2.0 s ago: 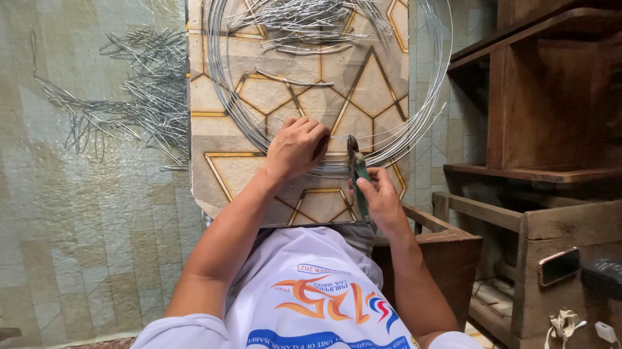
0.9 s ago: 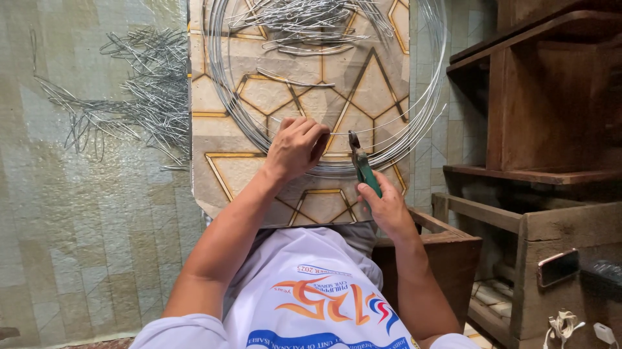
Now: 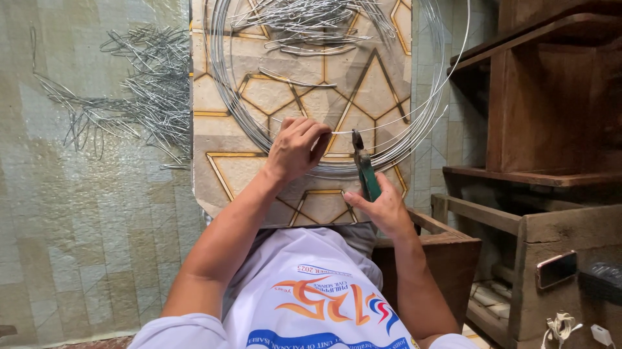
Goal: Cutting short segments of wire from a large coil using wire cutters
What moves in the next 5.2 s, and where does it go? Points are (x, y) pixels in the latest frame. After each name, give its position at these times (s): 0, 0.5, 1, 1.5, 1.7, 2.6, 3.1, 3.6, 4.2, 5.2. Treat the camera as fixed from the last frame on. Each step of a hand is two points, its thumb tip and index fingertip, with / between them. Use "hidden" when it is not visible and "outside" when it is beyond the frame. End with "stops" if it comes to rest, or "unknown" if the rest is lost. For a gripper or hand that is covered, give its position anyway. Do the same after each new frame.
left hand: (328, 134)/(331, 132) (328, 135)/(330, 132) (330, 137)/(330, 133) (327, 138)/(325, 133) (326, 141)/(324, 135) (327, 143)/(323, 141) (330, 138)/(319, 141) stops
right hand: (346, 195)/(362, 186) (346, 185)/(360, 183) (350, 185)/(361, 184) (358, 176)/(362, 187) (361, 176)/(360, 187) (356, 189)/(364, 195) (358, 185)/(369, 195) (357, 181)/(368, 199) (360, 169)/(362, 189) (356, 181)/(369, 194)

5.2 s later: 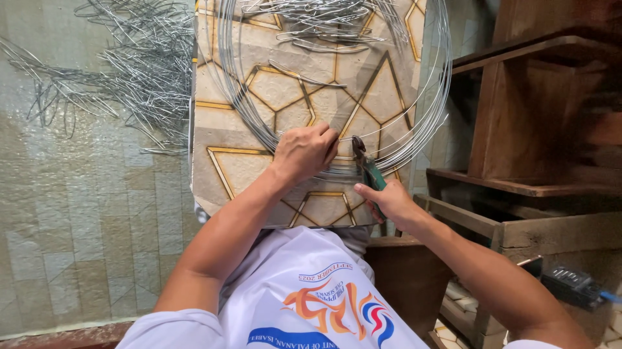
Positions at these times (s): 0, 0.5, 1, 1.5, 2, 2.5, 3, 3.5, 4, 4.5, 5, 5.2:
green-handled wire cutters: (365, 169) (369, 173) (373, 185) (371, 175) (369, 166) (376, 181) (375, 176) (371, 163) (376, 167) (406, 131) (411, 120) (414, 121)
short curved wire segment: hidden hidden hidden hidden hidden hidden hidden hidden (342, 138) (334, 143) (358, 106) (376, 61)
left hand: (339, 141)/(327, 145) (339, 142)/(327, 144) (340, 145)/(328, 146) (341, 142)/(328, 145) (341, 139)/(329, 143) (341, 142)/(328, 144) (340, 143)/(329, 145) (341, 138)/(330, 141) (342, 138)/(332, 141) (342, 145)/(334, 144) (352, 116)/(350, 111) (383, 65)/(394, 42)
right hand: (357, 186)/(368, 200) (359, 181)/(366, 196) (367, 172)/(363, 197) (355, 192)/(368, 197) (356, 187)/(369, 200) (362, 178)/(364, 195) (356, 189)/(369, 196) (356, 183)/(369, 196) (358, 182)/(369, 194) (384, 138)/(401, 127) (373, 128)/(402, 113) (374, 129)/(404, 114)

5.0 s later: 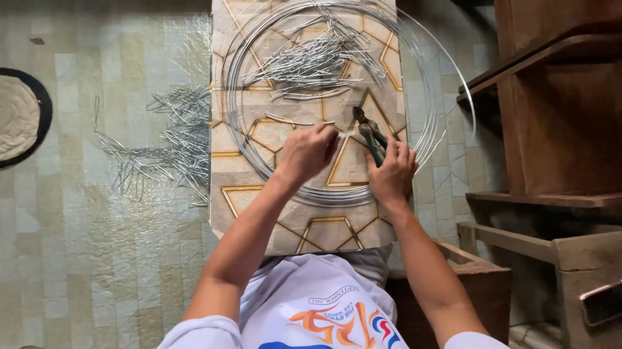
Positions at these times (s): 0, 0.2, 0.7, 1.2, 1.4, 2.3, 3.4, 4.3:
green-handled wire cutters: (369, 134) (372, 134) (373, 138) (367, 140) (362, 136) (362, 136) (362, 136) (369, 115)
short curved wire segment: (298, 123) (298, 123) (301, 124) (305, 138) (304, 139) (298, 137) (310, 144) (311, 149)
short curved wire segment: (340, 134) (346, 94) hidden hidden hidden hidden hidden hidden
left hand: (336, 143)/(334, 140) (353, 97)/(356, 77) (288, 127)/(287, 126) (313, 141)/(313, 139) (311, 138)/(311, 137) (301, 139)/(306, 130) (307, 150)/(310, 140) (307, 152)/(314, 145)
right hand: (363, 151)/(387, 134) (364, 152)/(388, 135) (364, 153)/(387, 138) (385, 160)/(390, 156) (420, 168)/(450, 163) (345, 155)/(337, 149) (347, 155)/(353, 154) (380, 122)/(389, 123)

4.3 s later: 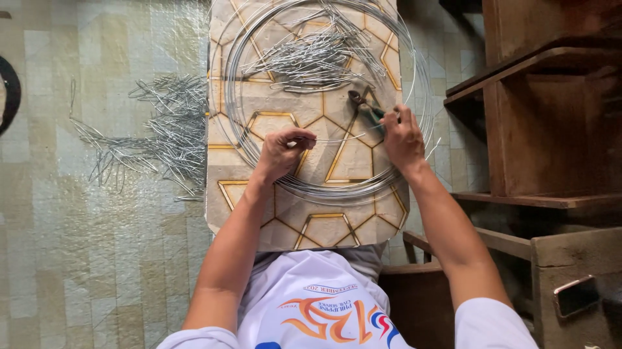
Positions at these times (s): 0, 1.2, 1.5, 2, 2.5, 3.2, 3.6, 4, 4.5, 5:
short curved wire segment: (316, 142) (319, 131) (294, 115) (274, 85) (279, 101) (320, 144) (323, 145) stops
left hand: (309, 145)/(317, 138) (308, 134)/(316, 131) (292, 109)/(299, 103) (274, 84)/(277, 77) (276, 103)/(278, 93) (311, 148)/(311, 135) (316, 149)/(317, 137) (315, 148)/(318, 137) (317, 149)/(320, 137) (316, 147)/(321, 140)
right hand: (381, 119)/(389, 120) (429, 144)/(419, 137) (418, 174)/(415, 167) (398, 192)/(397, 183) (364, 169)/(362, 160) (338, 149)/(341, 148) stops

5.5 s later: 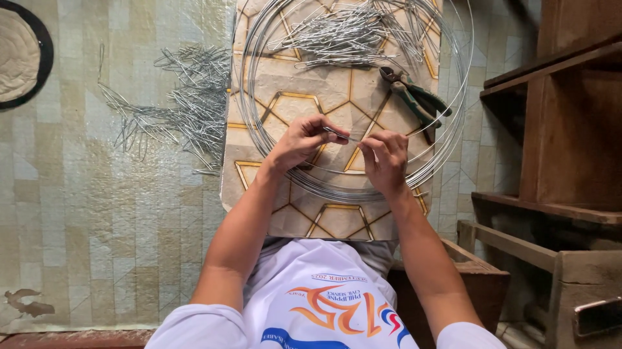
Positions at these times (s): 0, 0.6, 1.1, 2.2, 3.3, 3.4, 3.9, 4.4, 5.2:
short curved wire segment: (351, 139) (349, 135) (347, 132) (348, 132) (343, 127) stops
left hand: (338, 137)/(345, 130) (334, 132)/(339, 127) (329, 126)/(334, 121) (334, 127)/(337, 120) (326, 119)/(328, 113) (324, 119)/(326, 111) (324, 121)/(329, 117) (324, 120)/(327, 115) (329, 124)/(332, 115)
right hand: (359, 142)/(361, 141) (356, 143)/(362, 137) (362, 139)/(365, 133) (368, 139)/(363, 137) (372, 134)/(374, 133) (370, 136)/(372, 136) (374, 135)/(370, 136) (370, 136)/(370, 135) (374, 138)/(367, 141)

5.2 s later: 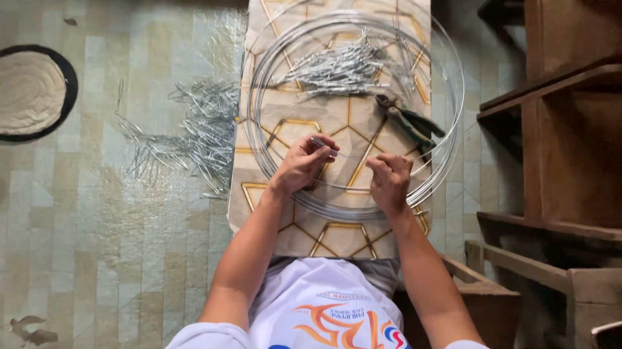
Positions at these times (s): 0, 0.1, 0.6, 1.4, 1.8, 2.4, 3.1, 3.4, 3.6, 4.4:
short curved wire segment: (341, 155) (342, 154) (343, 153) (339, 154) (337, 154) (336, 155) (336, 155) (338, 157) (341, 159) (319, 105)
left hand: (329, 148)/(332, 140) (332, 150)/(336, 142) (330, 148)/(333, 138) (326, 148)/(330, 145) (323, 147)/(325, 144) (324, 148)/(326, 145) (324, 149)/(326, 146) (326, 151)/(329, 148) (329, 154)/(334, 151) (322, 104)/(315, 103)
right hand: (372, 160)/(366, 163) (371, 159)/(365, 162) (368, 159)/(364, 160) (363, 163)/(365, 159) (372, 165)/(372, 157) (379, 167)/(375, 164) (377, 168)/(372, 164) (377, 169)/(371, 165) (377, 168)/(372, 164) (369, 173)/(366, 171)

